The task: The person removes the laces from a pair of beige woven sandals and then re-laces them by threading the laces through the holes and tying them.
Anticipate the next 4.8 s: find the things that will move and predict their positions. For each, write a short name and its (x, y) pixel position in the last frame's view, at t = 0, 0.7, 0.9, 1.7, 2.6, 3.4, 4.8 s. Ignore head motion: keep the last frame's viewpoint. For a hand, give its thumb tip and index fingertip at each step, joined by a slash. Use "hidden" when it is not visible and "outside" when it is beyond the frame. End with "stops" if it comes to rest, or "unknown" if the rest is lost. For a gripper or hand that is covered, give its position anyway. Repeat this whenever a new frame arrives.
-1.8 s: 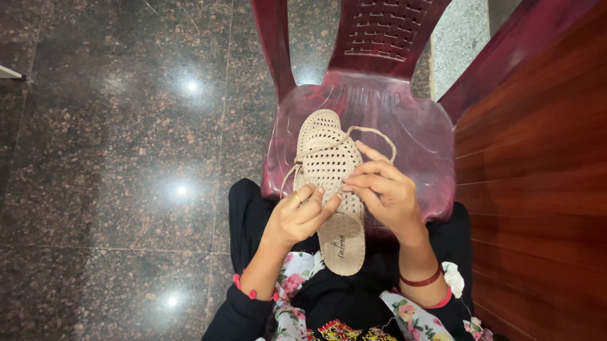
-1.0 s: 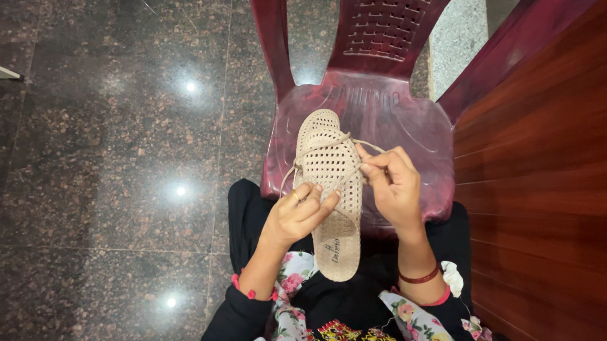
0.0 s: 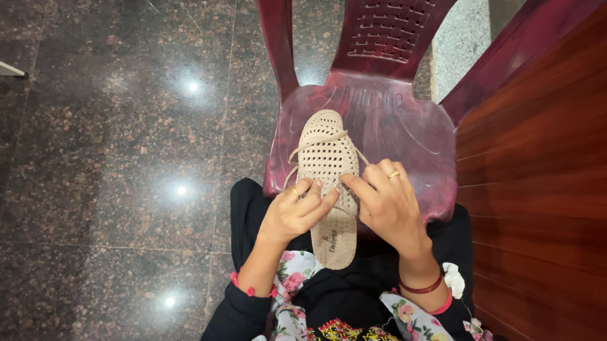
beige woven sandal: (330, 192) (331, 194) (331, 193) (332, 195) (337, 196) (339, 197) (384, 150)
beige lace: (358, 152) (351, 175) (347, 181) (349, 182) (369, 171) (356, 147) (416, 135)
beige lace: (289, 174) (289, 174) (289, 174) (289, 174) (289, 174) (289, 174) (340, 139)
left hand: (320, 198)/(336, 188) (322, 200)/(339, 190) (322, 200)/(339, 191) (323, 201)/(340, 191) (326, 198)/(342, 191) (333, 201)/(347, 191) (324, 135)/(312, 131)
right hand: (356, 189)/(346, 176) (353, 194)/(351, 182) (348, 187)/(349, 181) (359, 187)/(352, 178) (381, 166)/(372, 167) (361, 148)/(357, 139) (429, 139)/(434, 134)

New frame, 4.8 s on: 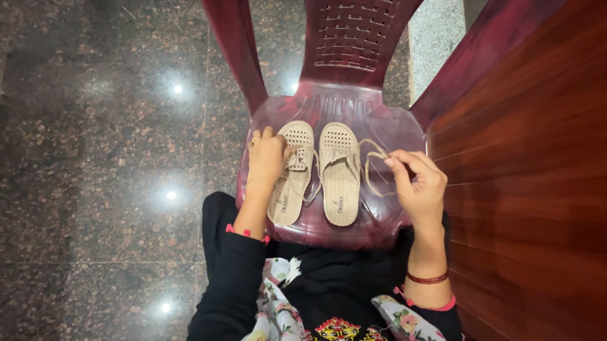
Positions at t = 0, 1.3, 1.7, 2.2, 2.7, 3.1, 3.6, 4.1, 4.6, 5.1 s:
beige lace: (309, 154) (327, 202) (327, 170) (304, 182) (324, 160) (355, 129) (360, 130) (374, 138) (378, 139) (373, 137)
left hand: (295, 151)/(283, 147) (311, 198)/(301, 215) (223, 193)/(229, 200) (291, 179)/(299, 180) (289, 174)/(297, 181) (319, 177)/(325, 188) (332, 197)/(341, 203) (338, 201)/(342, 213) (342, 202)/(346, 212) (334, 210)/(336, 215)
right hand: (389, 157)/(393, 151) (345, 195)/(346, 194) (427, 146)/(424, 150) (315, 194)/(309, 181) (372, 140)/(354, 146) (392, 103)/(375, 109) (408, 88)/(390, 96) (423, 88)/(416, 94) (422, 91)/(415, 96) (407, 93)/(401, 99)

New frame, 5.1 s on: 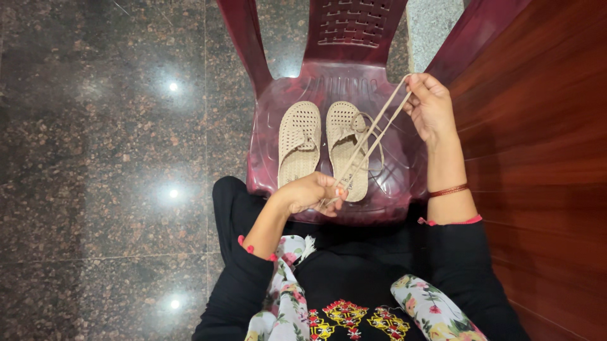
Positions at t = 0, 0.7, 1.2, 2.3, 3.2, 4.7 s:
beige lace: (379, 116) (361, 120) (339, 141) (325, 150) (312, 128) (317, 112)
left hand: (342, 193)/(344, 198) (328, 196)/(332, 202) (307, 192)/(311, 193) (291, 164)/(295, 169) (297, 153)/(303, 152) (302, 155)/(305, 144)
right hand: (412, 69)/(406, 76) (388, 78)/(381, 85) (358, 128)/(357, 133) (354, 139)/(355, 143) (330, 136)/(336, 121) (310, 118)/(309, 116)

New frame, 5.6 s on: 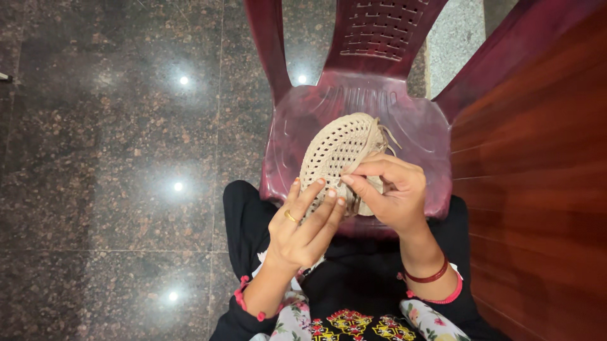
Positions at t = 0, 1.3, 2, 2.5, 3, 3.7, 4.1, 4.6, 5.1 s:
beige woven sandal: (330, 180) (338, 218) (335, 218) (335, 207) (335, 204) stops
beige lace: (365, 147) (350, 154) (333, 155) (330, 156) (334, 157) (338, 160) (338, 160) (335, 159) (340, 159)
left hand: (340, 211)/(342, 197) (326, 212)/(331, 201) (323, 206)/(323, 196) (324, 204)/(322, 196) (326, 204)/(326, 199) (328, 202)/(326, 197) (325, 199)/(323, 196) (323, 199)/(319, 194) (324, 201)/(324, 196)
right hand: (348, 179)/(353, 172) (344, 182)/(340, 174) (351, 198)/(351, 182) (338, 202)/(344, 192) (335, 207)/(347, 204) (337, 214)/(344, 211) (336, 220)/(341, 223) (338, 228)/(347, 214) (337, 202)/(341, 192)

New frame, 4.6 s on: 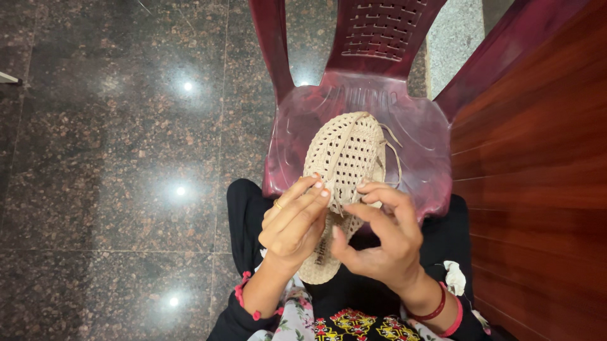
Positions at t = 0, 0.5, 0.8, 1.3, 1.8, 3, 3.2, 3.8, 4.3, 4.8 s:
right hand: (342, 222)/(351, 207) (341, 197)/(345, 187) (339, 204)/(346, 199) (336, 209)/(344, 208) (333, 218)/(339, 217) (334, 199)/(338, 182) (337, 192)/(336, 181) (332, 201)/(339, 193) (332, 210)/(341, 202) (329, 221)/(338, 217)

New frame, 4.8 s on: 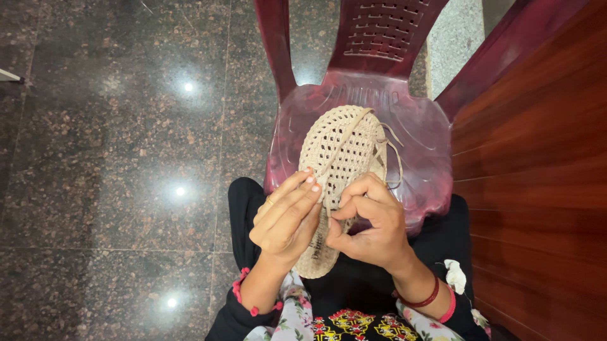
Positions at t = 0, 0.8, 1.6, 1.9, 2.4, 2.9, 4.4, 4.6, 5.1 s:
beige lace: (334, 156) (328, 158) (326, 159) (319, 161) (314, 155) (335, 159) (333, 157) (338, 169) (343, 169)
left hand: (321, 191)/(316, 183) (318, 190)/(314, 182) (315, 188)/(310, 179) (310, 182)/(305, 177) (305, 173)/(300, 170) (325, 183)/(321, 180) (320, 185)/(323, 183) (326, 190)/(331, 186) (332, 203)/(336, 188)
right hand: (331, 221)/(341, 217) (331, 234)/(342, 231) (331, 243)/(344, 240) (351, 235)/(348, 218) (339, 219)/(344, 206) (337, 191)/(338, 175) (353, 179)/(354, 173) (356, 161)/(341, 150) (353, 175)/(348, 164)

